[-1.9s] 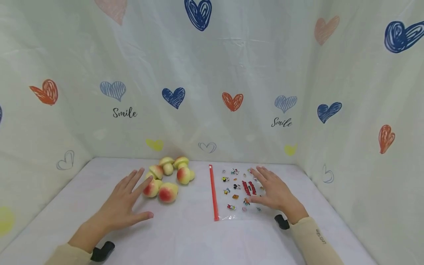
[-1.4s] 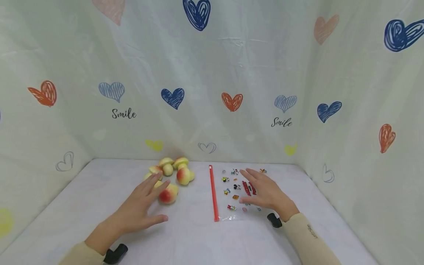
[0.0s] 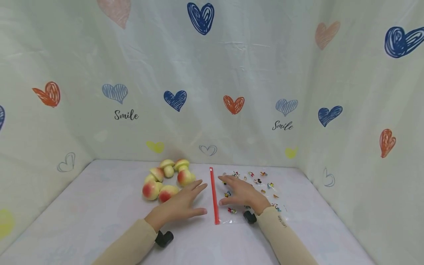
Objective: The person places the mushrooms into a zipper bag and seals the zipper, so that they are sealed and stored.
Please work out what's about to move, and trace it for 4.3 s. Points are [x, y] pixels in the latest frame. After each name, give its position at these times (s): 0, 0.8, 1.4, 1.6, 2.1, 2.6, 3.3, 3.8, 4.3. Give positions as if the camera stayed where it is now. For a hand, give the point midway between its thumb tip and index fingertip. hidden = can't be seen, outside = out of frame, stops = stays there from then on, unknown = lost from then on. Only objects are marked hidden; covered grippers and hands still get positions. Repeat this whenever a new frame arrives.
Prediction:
left hand: [204, 200] [209, 199] [210, 197] stops

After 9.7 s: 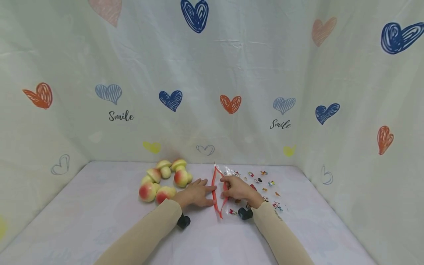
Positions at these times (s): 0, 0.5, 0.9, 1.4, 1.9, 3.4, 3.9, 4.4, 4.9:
right hand: [218, 190] [224, 186] [223, 189] [223, 188] [226, 184] [224, 186] stops

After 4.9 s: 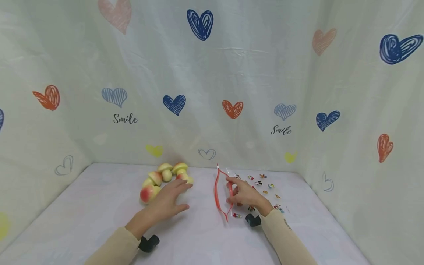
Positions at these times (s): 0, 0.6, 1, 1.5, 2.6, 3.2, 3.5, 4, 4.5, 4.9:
yellow toy mushroom with red-tipped cap: [167, 198] [167, 198] [167, 198] [168, 200] [171, 200] [175, 200] [177, 200] [188, 202] [199, 199] [205, 198]
left hand: [187, 198] [176, 196] [171, 198] [169, 202] [173, 203] [177, 204] [180, 203] [189, 206] [200, 203] [206, 201]

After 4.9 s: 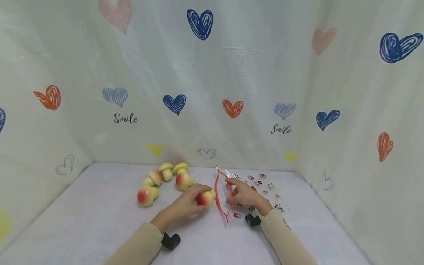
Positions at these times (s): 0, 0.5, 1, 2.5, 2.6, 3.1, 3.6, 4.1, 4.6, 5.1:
yellow toy mushroom with red-tipped cap: [205, 197] [210, 195] [214, 192] [217, 186] [218, 185] [219, 184] [220, 183] [220, 182] [222, 183] [225, 183]
left hand: [207, 200] [211, 197] [215, 194] [217, 186] [217, 186] [217, 184] [217, 184] [219, 184] stops

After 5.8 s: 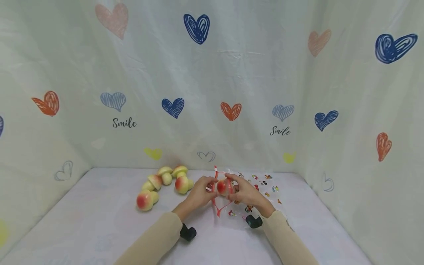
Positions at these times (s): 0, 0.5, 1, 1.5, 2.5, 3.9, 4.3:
left hand: [216, 189] [208, 196] [189, 199] [171, 199] [150, 198] [143, 201] [143, 201]

